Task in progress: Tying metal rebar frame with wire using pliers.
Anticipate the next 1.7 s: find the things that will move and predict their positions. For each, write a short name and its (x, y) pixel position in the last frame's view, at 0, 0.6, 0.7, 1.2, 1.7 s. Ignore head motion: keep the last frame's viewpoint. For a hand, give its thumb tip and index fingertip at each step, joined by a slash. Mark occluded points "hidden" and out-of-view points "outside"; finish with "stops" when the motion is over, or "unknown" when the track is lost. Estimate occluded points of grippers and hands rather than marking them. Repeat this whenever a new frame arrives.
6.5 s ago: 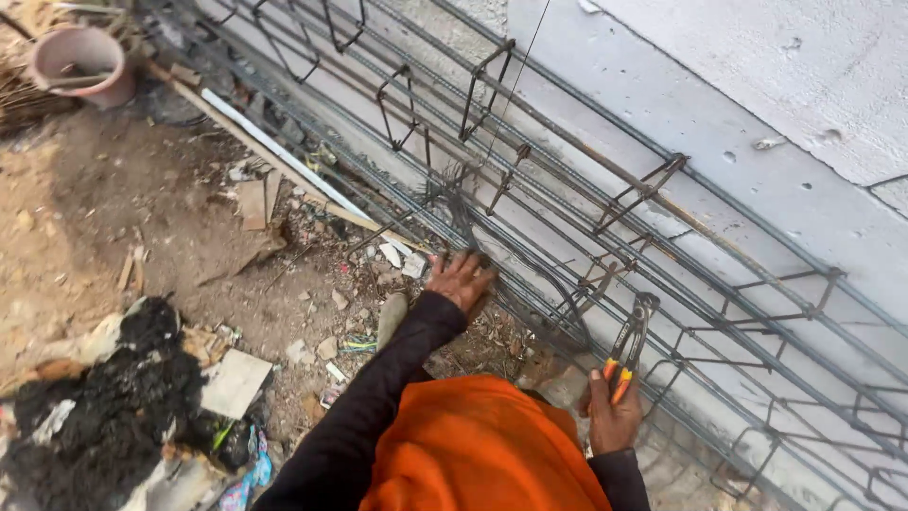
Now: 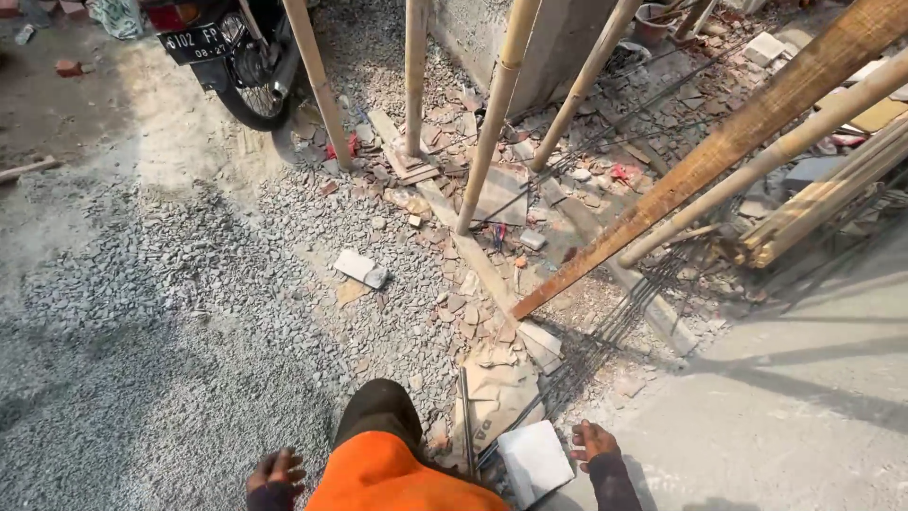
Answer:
left hand: (286, 424)/(292, 422) (557, 61)/(565, 49) (560, 61)/(571, 49) (515, 88)/(518, 80) (617, 89)/(614, 87)
right hand: (582, 420)/(572, 428) (554, 207)/(541, 216) (565, 215)/(551, 222) (622, 239)/(604, 240) unknown

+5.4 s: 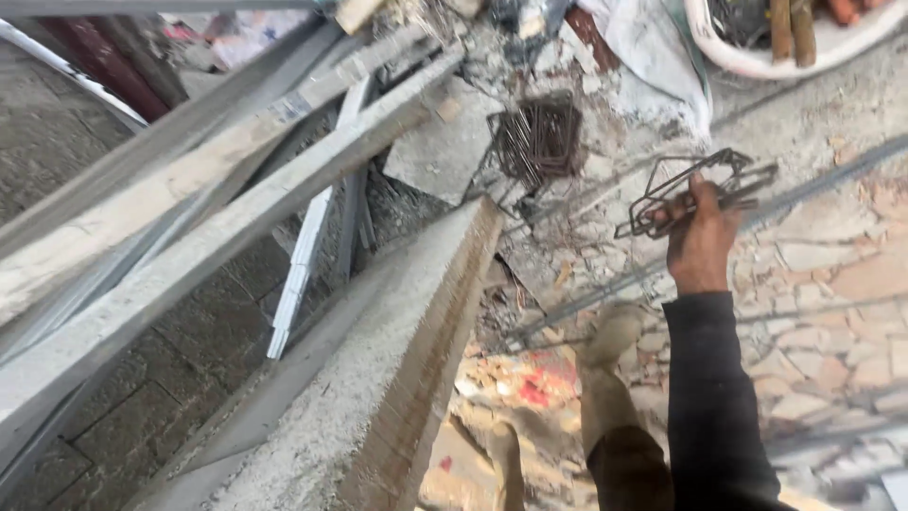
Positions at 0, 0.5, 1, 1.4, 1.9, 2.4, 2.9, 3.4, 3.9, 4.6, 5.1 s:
bunch of rectangular steel stirrups: (698, 194) (613, 92) (623, 140) (570, 118) (614, 313) outside outside outside outside outside outside
right hand: (699, 174)/(692, 187) (584, 118)/(595, 116) (605, 148)/(613, 151) (559, 136)/(590, 129) (588, 345)/(598, 338) unknown

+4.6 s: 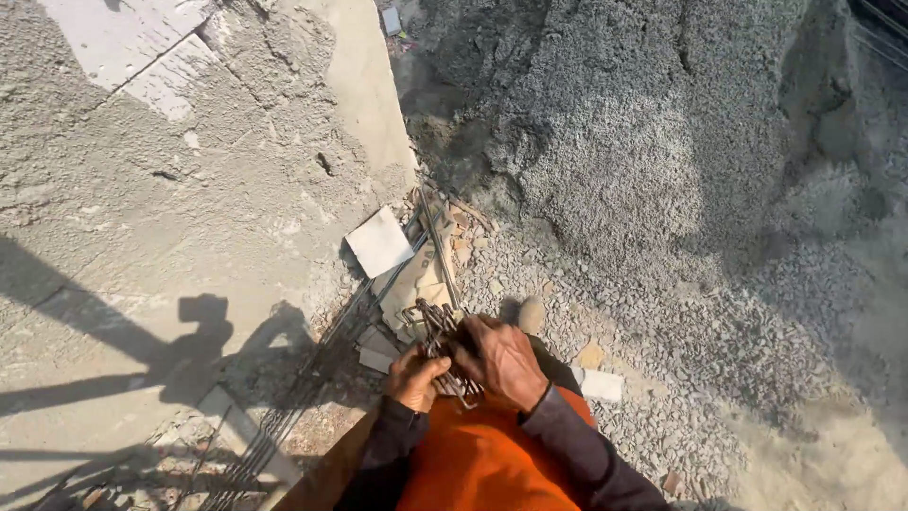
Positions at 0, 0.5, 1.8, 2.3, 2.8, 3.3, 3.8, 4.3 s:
bunch of rectangular steel stirrups: (447, 349) (536, 172) outside outside outside outside outside outside
left hand: (442, 359)/(441, 347) (508, 191)/(509, 185) outside outside outside outside outside outside
right hand: (462, 345)/(471, 331) (606, 135)/(606, 142) outside outside unknown

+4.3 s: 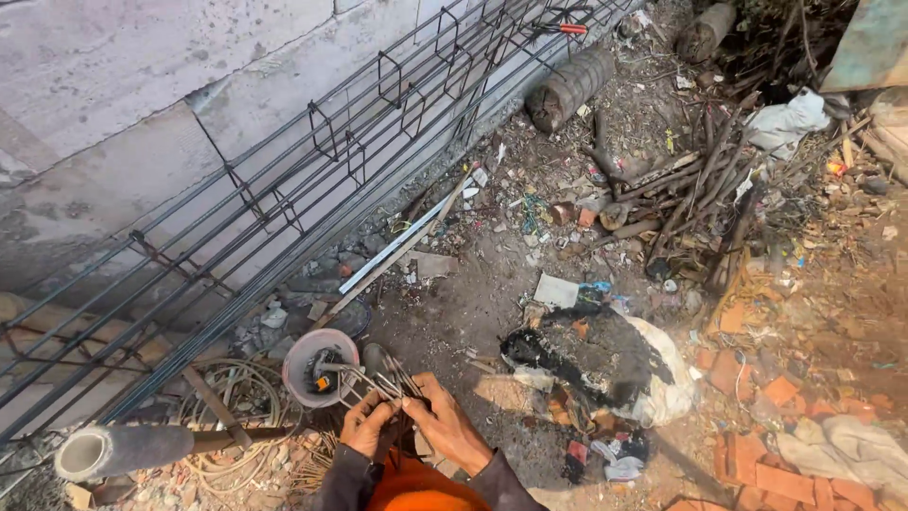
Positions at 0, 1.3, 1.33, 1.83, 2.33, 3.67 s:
bunch of rectangular steel stirrups: (383, 386) (368, 252) (365, 257) (338, 269) (302, 335) (310, 314)
single rectangular steel stirrup: hidden (388, 168) (392, 170) (373, 185) (274, 273) (410, 202)
left hand: (389, 404)/(396, 397) (360, 250)/(367, 254) (355, 255)/(363, 259) (344, 258)/(341, 262) (290, 328)/(291, 329) (257, 322)/(267, 320)
right hand: (410, 400)/(413, 391) (408, 175)/(398, 171) (409, 172)/(399, 168) (373, 165)/(366, 171) (276, 274)/(283, 277) (426, 203)/(426, 203)

